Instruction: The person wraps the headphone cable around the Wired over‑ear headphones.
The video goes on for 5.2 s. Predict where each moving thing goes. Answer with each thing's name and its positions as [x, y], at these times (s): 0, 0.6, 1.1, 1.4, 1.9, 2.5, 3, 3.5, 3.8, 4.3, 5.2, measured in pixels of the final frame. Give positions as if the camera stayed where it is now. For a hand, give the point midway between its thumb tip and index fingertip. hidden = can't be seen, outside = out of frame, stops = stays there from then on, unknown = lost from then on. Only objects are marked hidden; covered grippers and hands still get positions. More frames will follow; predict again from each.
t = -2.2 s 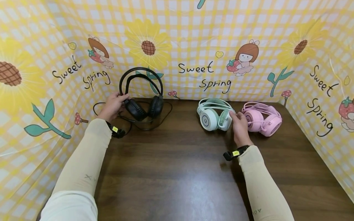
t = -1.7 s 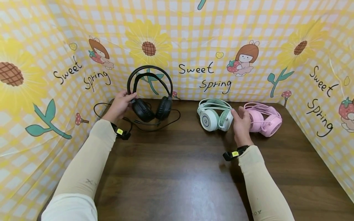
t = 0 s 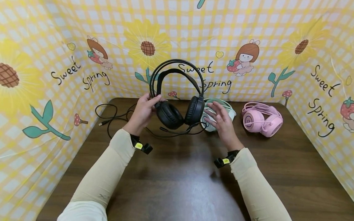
black wired over-ear headphones: [178, 99] [182, 100] [185, 103] [184, 112] [181, 117] [181, 126] [183, 123] [181, 122] [179, 123] [180, 128] [191, 137]
left hand: [155, 96] [158, 99] [161, 103] [157, 98] [155, 93] [162, 100] [163, 95] [161, 94] [160, 96] [166, 100] [182, 105]
right hand: [209, 107] [200, 111] [203, 111] [204, 112] [201, 113] [198, 117] [200, 114] [200, 115] [202, 122] [198, 129] [196, 139]

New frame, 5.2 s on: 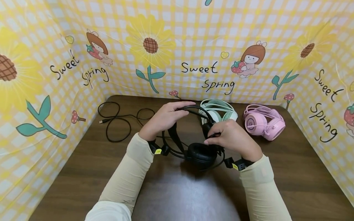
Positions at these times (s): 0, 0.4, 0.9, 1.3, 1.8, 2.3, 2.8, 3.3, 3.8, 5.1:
black wired over-ear headphones: [195, 140] [195, 141] [193, 151] [194, 150] [192, 148] [194, 151] [197, 152] [196, 157] [200, 158] [206, 128]
left hand: [186, 107] [189, 112] [189, 122] [188, 123] [183, 122] [183, 122] [180, 122] [173, 118] [171, 115] [166, 93]
right hand: [200, 142] [202, 141] [206, 144] [206, 144] [207, 142] [212, 142] [219, 136] [214, 137] [214, 135] [235, 144]

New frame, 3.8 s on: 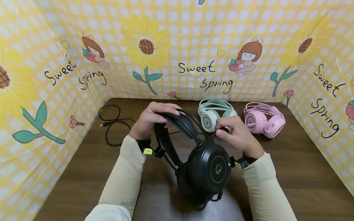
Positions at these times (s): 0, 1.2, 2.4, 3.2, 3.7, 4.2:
black wired over-ear headphones: [198, 158] [205, 128] [200, 105] [191, 94] [188, 93] [182, 92]
left hand: [167, 116] [162, 94] [152, 88] [144, 86] [142, 86] [141, 85]
right hand: [212, 135] [236, 142] unknown

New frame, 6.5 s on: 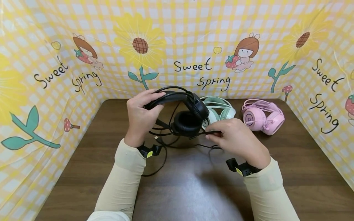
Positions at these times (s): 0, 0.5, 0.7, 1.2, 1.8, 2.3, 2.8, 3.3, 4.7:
black wired over-ear headphones: [181, 112] [182, 120] [183, 122] [184, 134] [187, 139] [187, 141] [191, 148] [191, 153] [195, 169]
left hand: [158, 97] [163, 103] [164, 105] [170, 115] [172, 119] [172, 122] [166, 125] [167, 129] [159, 133]
right hand: [200, 134] [203, 132] [204, 132] [205, 136] [208, 136] [209, 136] [215, 138] [221, 136] [217, 132]

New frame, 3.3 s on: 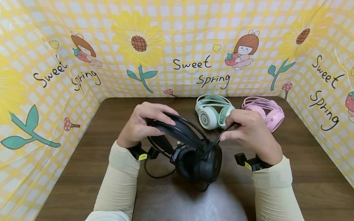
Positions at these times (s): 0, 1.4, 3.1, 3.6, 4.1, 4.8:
black wired over-ear headphones: [190, 152] [194, 167] [196, 126] [186, 113] [180, 96] [177, 85]
left hand: [165, 127] [157, 131] [132, 99] [122, 93] [119, 89] [120, 86]
right hand: [220, 134] [216, 130] [220, 121] unknown

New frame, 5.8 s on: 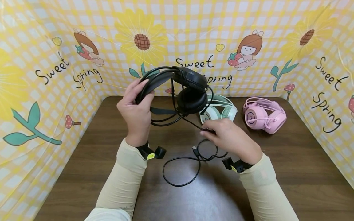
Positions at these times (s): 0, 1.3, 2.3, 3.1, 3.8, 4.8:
black wired over-ear headphones: [177, 94] [181, 114] [185, 126] [189, 134] [192, 139] [197, 152]
left hand: [145, 85] [164, 97] [172, 109] [176, 116] [174, 119] [164, 117]
right hand: [196, 133] [202, 131] [207, 131] [214, 124] [216, 119] [213, 122]

